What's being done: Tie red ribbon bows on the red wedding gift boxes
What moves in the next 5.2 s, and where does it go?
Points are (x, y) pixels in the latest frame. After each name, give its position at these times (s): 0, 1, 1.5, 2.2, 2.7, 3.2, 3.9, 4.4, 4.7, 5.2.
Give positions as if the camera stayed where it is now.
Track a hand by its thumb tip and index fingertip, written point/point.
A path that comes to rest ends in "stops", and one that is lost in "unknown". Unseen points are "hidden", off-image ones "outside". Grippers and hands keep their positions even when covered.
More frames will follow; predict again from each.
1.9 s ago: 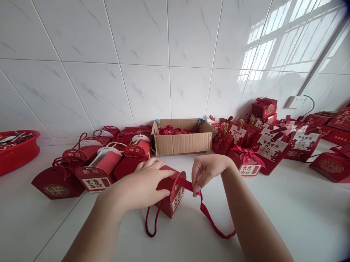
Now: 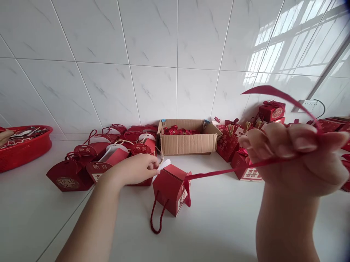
red satin ribbon: (211, 174) (193, 187) (192, 187) (191, 187) (191, 189) (192, 189) (190, 186) stops
left hand: (162, 171)/(154, 177) (161, 169)/(165, 163) (160, 171)/(164, 162) (160, 170)/(163, 162) (160, 171)/(164, 163) (157, 171)/(164, 163) (159, 172)/(166, 166) (163, 170)/(166, 162) (166, 164)/(163, 167) (157, 152)/(155, 157)
right hand: (336, 136)/(309, 156) (185, 173)/(191, 177) (182, 167)/(186, 172) (180, 170)/(189, 174) (179, 174)/(188, 176) (177, 175)/(187, 179) (180, 165)/(188, 169) (179, 166)/(188, 168) (179, 168)/(189, 168) (174, 168)/(188, 171)

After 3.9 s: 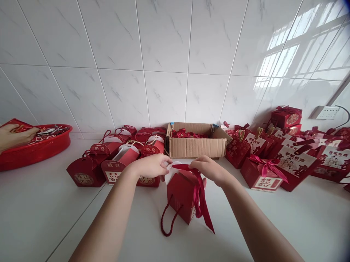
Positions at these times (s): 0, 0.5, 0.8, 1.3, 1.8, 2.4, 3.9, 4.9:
red satin ribbon: (200, 189) (200, 190) (201, 191) (200, 190) (194, 184) (200, 181) (187, 175) (187, 177)
left hand: (169, 173)/(175, 168) (173, 172)/(175, 164) (177, 166)/(173, 168) (168, 153)/(166, 158) (158, 140)/(161, 132) (174, 170)/(180, 165) (167, 177)/(165, 182) (171, 181)/(168, 185)
right hand: (190, 167)/(198, 173) (188, 169)/(197, 172) (188, 171)/(199, 171) (184, 170)/(198, 174) (200, 169)/(204, 176) (203, 184)/(207, 184) (204, 176)/(209, 182) (202, 178)/(207, 182)

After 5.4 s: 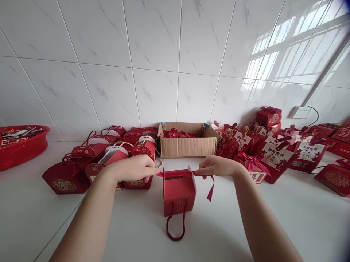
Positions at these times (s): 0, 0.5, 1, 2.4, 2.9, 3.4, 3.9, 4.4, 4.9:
small red gift box with red cord handle: (179, 193) (179, 196) (180, 199) (173, 205) (174, 204) (173, 203) (177, 200) (180, 197) (178, 199)
red satin ribbon: (178, 174) (179, 177) (179, 179) (176, 157) (182, 169) (172, 183) (177, 180) stops
left hand: (159, 172)/(146, 179) (170, 160)/(159, 166) (167, 152)/(154, 160) (191, 160)/(172, 122) (186, 149)/(181, 147) (164, 137)/(155, 130) (145, 124)/(140, 137) (153, 130)/(153, 131) (158, 132)/(155, 135)
right hand: (196, 174)/(206, 180) (200, 152)/(203, 160) (216, 139)/(198, 140) (175, 167)/(172, 174) (182, 157)/(173, 154) (199, 146)/(196, 142) (210, 142)/(217, 127) (210, 144)/(213, 137) (227, 132)/(229, 128)

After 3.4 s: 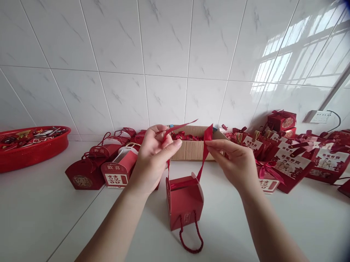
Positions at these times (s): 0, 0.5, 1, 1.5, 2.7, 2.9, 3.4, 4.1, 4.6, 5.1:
small red gift box with red cord handle: (185, 202) (188, 200) (189, 197) (187, 200) (198, 209) (198, 209) (199, 209) (193, 209) (195, 207) (194, 206)
red satin ribbon: (183, 183) (187, 181) (190, 179) (190, 180) (200, 190) (201, 190) (201, 189) (196, 189) (198, 187) (199, 187)
left hand: (177, 139)/(168, 133) (159, 127)/(155, 139) (166, 133)/(165, 134) (171, 135)/(167, 137) (181, 136)/(175, 143) (180, 139)/(176, 141) (182, 139)/(177, 145) (171, 133)/(169, 134) (175, 135)/(171, 135) (204, 164)/(197, 169)
right hand: (209, 149)/(206, 145) (219, 146)/(227, 131) (220, 148)/(223, 140) (238, 136)/(239, 132) (240, 135)/(241, 140) (240, 136)/(241, 141) (238, 136)/(238, 141) (242, 135)/(243, 137) (241, 135)/(242, 137) (203, 162)/(202, 164)

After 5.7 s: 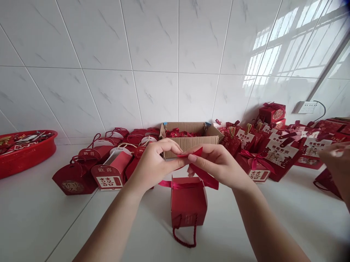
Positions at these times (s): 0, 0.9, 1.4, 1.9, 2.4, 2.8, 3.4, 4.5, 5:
red satin ribbon: (188, 184) (188, 184) (186, 184) (187, 185) (182, 157) (184, 169) (187, 180) (189, 185) (191, 189)
left hand: (190, 159)/(184, 160) (180, 156)/(181, 161) (178, 148)/(183, 164) (185, 163)/(180, 172) (174, 170)/(172, 161) (148, 183)/(149, 166) (140, 216)/(145, 200) (136, 224)/(140, 209) (156, 204)/(154, 198)
right hand: (192, 159)/(186, 162) (192, 162)/(184, 164) (192, 159)/(185, 163) (192, 164)/(183, 164) (197, 168)/(189, 166) (223, 168)/(218, 173) (226, 191)/(223, 196) (247, 203)/(247, 210) (233, 199)/(228, 188)

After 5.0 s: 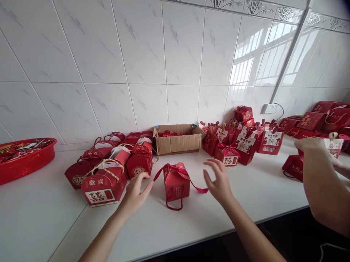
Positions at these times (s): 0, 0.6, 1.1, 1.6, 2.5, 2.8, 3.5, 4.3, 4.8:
left hand: (152, 182)/(150, 179) (163, 171)/(161, 169) (166, 173)/(164, 177) (166, 174)/(162, 177) (163, 173)/(158, 180) (165, 173)/(159, 181) (169, 176)/(166, 177) (148, 174)/(148, 174) (152, 170)/(152, 172)
right hand: (204, 172)/(201, 166) (185, 171)/(183, 167) (188, 170)/(193, 182) (188, 172)/(197, 180) (197, 173)/(205, 179) (198, 173)/(207, 180) (196, 176)/(206, 184) (212, 164)/(210, 170) (202, 166)/(195, 171)

